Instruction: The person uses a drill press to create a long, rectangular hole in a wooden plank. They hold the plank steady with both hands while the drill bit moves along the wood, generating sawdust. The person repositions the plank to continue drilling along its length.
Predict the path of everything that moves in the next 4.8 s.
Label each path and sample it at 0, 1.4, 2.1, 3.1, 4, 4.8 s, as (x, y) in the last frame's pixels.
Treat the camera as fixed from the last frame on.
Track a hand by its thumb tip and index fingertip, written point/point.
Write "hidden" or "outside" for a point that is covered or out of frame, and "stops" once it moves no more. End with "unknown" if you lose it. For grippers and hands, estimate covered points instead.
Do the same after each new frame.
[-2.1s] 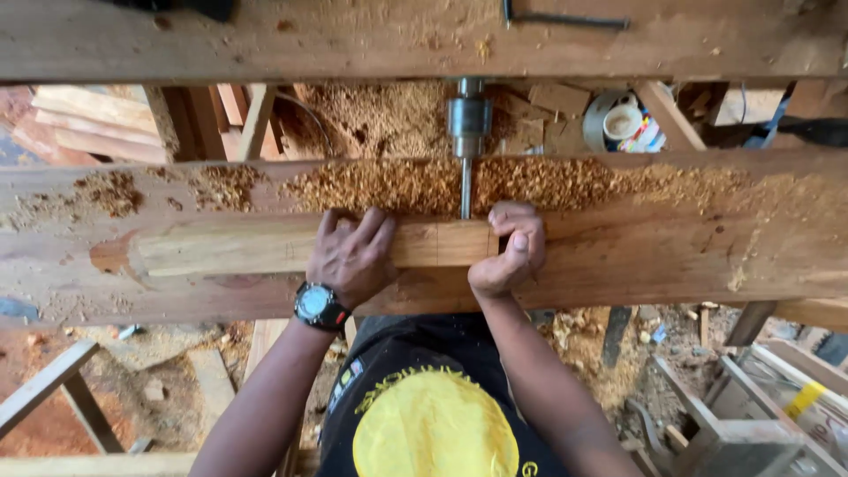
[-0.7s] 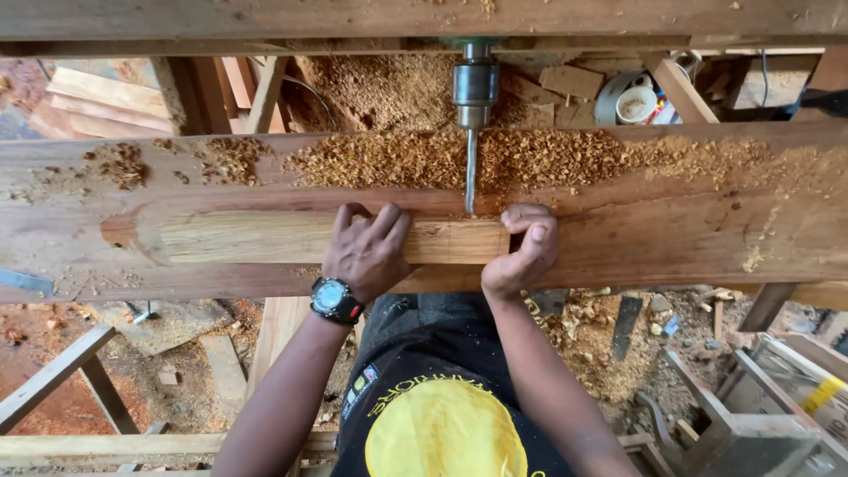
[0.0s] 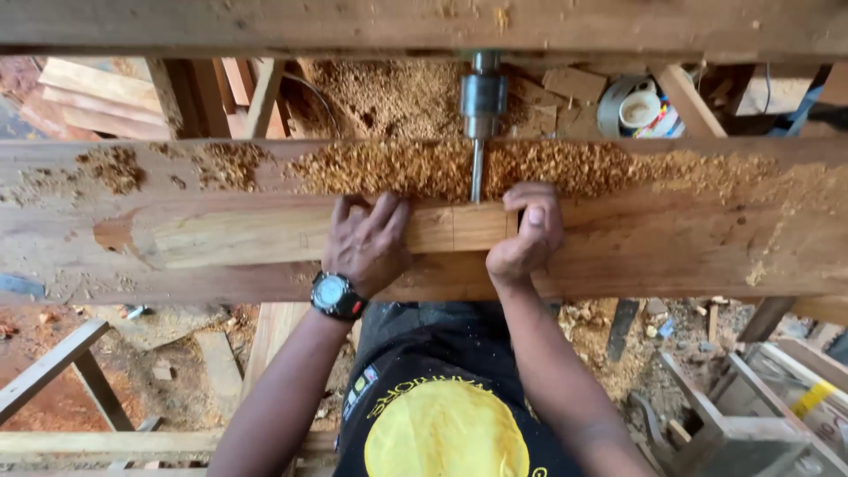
light wooden plank with slots: (326, 233) (332, 236) (341, 233) (340, 229) (347, 229) (348, 226)
left hand: (402, 237)/(408, 207) (407, 254)/(414, 223) (417, 252)/(419, 214) (420, 240)/(419, 208) (426, 240)/(424, 203) (428, 236)/(425, 204)
right hand: (540, 211)/(510, 216) (543, 244)/(511, 244) (553, 212)/(520, 228) (550, 201)/(520, 220) (561, 202)/(527, 219) (562, 202)/(533, 215)

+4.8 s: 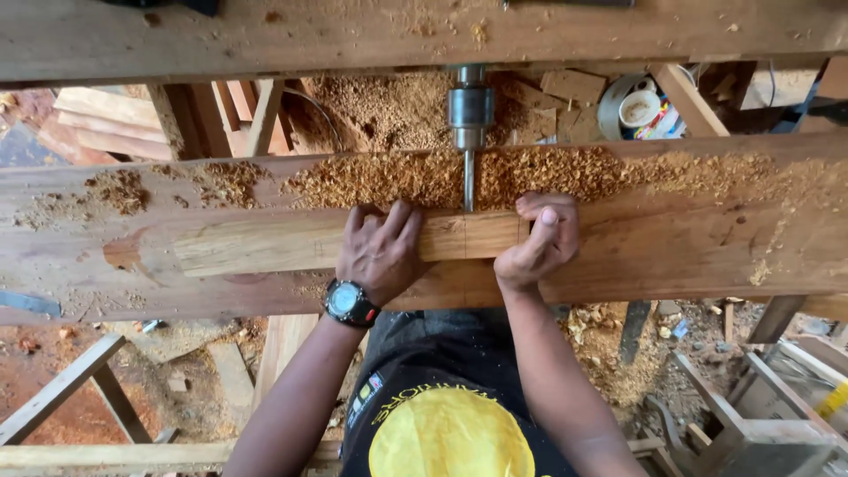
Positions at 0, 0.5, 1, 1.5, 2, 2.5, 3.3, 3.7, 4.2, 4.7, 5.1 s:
light wooden plank with slots: (344, 242) (339, 248) (335, 241) (331, 250) (319, 239) (320, 259) (338, 239) (350, 238) (313, 242) (351, 243) (326, 246)
left hand: (425, 248)/(420, 218) (424, 261)/(419, 221) (411, 248)/(415, 224) (413, 264)/(408, 229) (401, 250)/(401, 217) (385, 268)/(394, 245) (415, 258)/(420, 225) (421, 254)/(429, 223) (386, 262)/(391, 228) (421, 262)/(429, 223) (396, 247)/(406, 223)
right hand: (553, 212)/(526, 226) (549, 225)/(524, 240) (547, 240)/(517, 248) (548, 238)/(514, 250) (536, 218)/(503, 231) (541, 239)/(509, 251) (554, 207)/(526, 230) (571, 209)/(536, 229) (531, 209)/(502, 224) (567, 201)/(542, 216) (542, 207)/(525, 210)

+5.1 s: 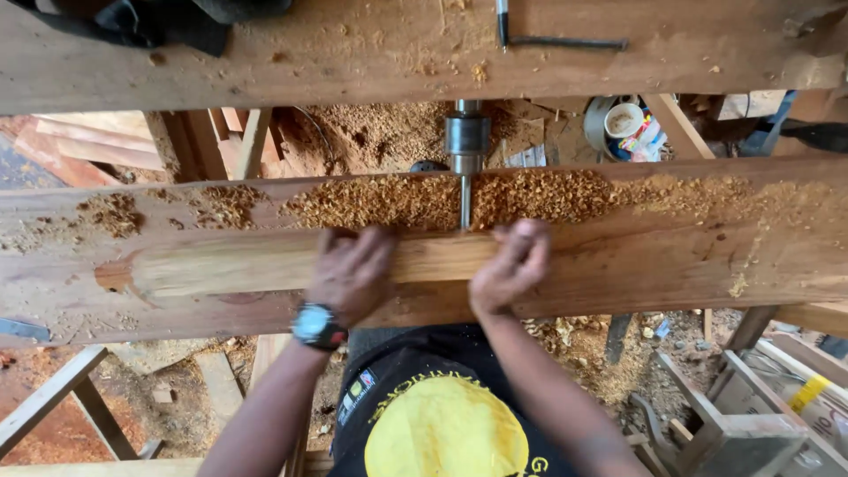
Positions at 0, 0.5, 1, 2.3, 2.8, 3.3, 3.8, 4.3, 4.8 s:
light wooden plank with slots: (315, 265) (308, 272) (303, 268) (313, 269) (312, 266) (337, 263) (314, 269) (322, 266) (343, 268)
left hand: (385, 263)/(395, 239) (382, 294)/(385, 262) (374, 284)/(381, 255) (422, 283)/(403, 228) (401, 281)/(382, 225) (429, 279)/(412, 231) (404, 282)/(385, 225) (420, 283)/(394, 225) (438, 274)/(415, 231)
right hand: (528, 226)/(512, 228) (514, 253)/(491, 266) (514, 245)/(487, 259) (542, 228)/(522, 237) (519, 228)/(508, 257) (559, 227)/(542, 252) (525, 231)/(510, 253) (540, 231)/(522, 251) (562, 227)/(546, 252)

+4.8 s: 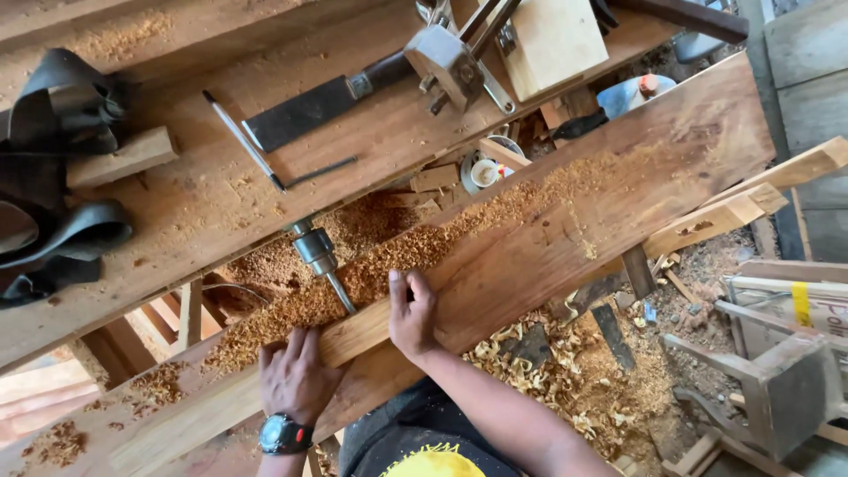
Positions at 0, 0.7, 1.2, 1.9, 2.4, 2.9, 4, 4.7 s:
light wooden plank with slots: (253, 391) (223, 415) outside outside outside outside (503, 408) (486, 358)
left hand: (355, 360)/(320, 335) (332, 377)/(293, 342) (383, 476)/(344, 447) outside outside/(369, 437) (384, 468)/(398, 454) (376, 449)/(366, 427) (372, 416)/(356, 412)
right hand: (396, 276)/(401, 299) (362, 300)/(373, 321) (381, 420)/(380, 440) outside outside/(537, 464) outside/(553, 476) (537, 406)/(526, 386) (505, 360)/(488, 338)

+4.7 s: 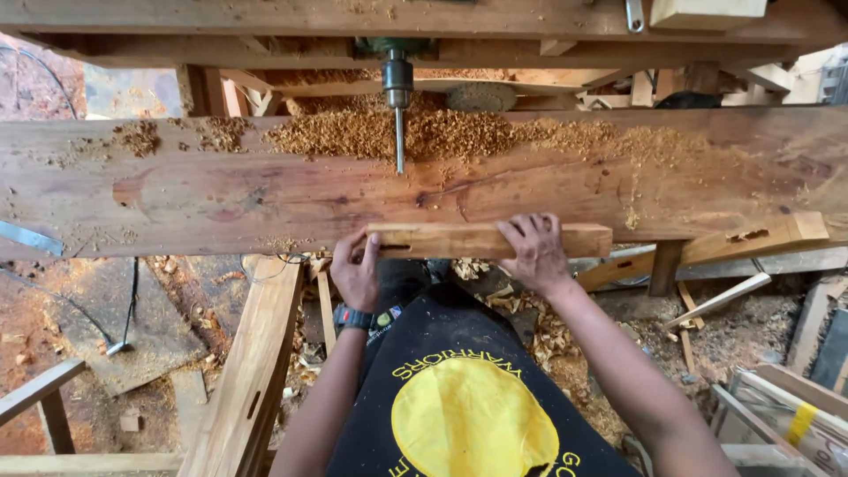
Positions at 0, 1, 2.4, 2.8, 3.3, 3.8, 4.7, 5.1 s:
light wooden plank with slots: (488, 241) (499, 177) (496, 169) (491, 166) (490, 163) (490, 157) (493, 153) (493, 175)
left hand: (374, 234)/(362, 227) (345, 171)/(369, 185) (352, 163)/(378, 179) (347, 162)/(377, 177) (348, 160)/(379, 175) (349, 155)/(382, 167) (361, 137)/(386, 155) (354, 171)/(382, 183)
right hand: (502, 257)/(497, 229) (499, 195)/(510, 166) (504, 190)/(508, 161) (500, 185)/(508, 160) (501, 180)/(506, 157) (499, 172)/(509, 153) (496, 177)/(511, 153) (503, 197)/(503, 173)

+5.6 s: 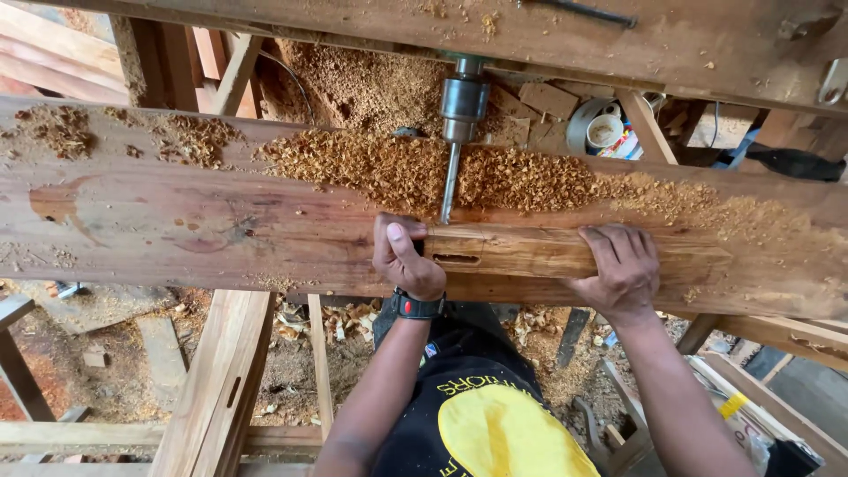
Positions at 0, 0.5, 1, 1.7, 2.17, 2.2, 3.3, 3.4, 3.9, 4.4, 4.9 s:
left hand: (391, 227)/(425, 239) (388, 224)/(423, 238) (391, 216)/(425, 233) (388, 204)/(425, 220) (396, 193)/(431, 212) (397, 193)/(431, 211) (394, 215)/(420, 235) (393, 215)/(420, 234) (397, 220)/(419, 234) (395, 218)/(421, 225) (394, 209)/(423, 215)
right hand: (569, 255)/(579, 233) (565, 257)/(581, 233) (568, 253)/(580, 228) (564, 243)/(586, 221) (565, 237)/(587, 214) (566, 236)/(587, 214) (565, 257)/(570, 233) (564, 256)/(570, 233) (558, 249)/(574, 226) (554, 246)/(575, 223) (558, 233)/(577, 215)

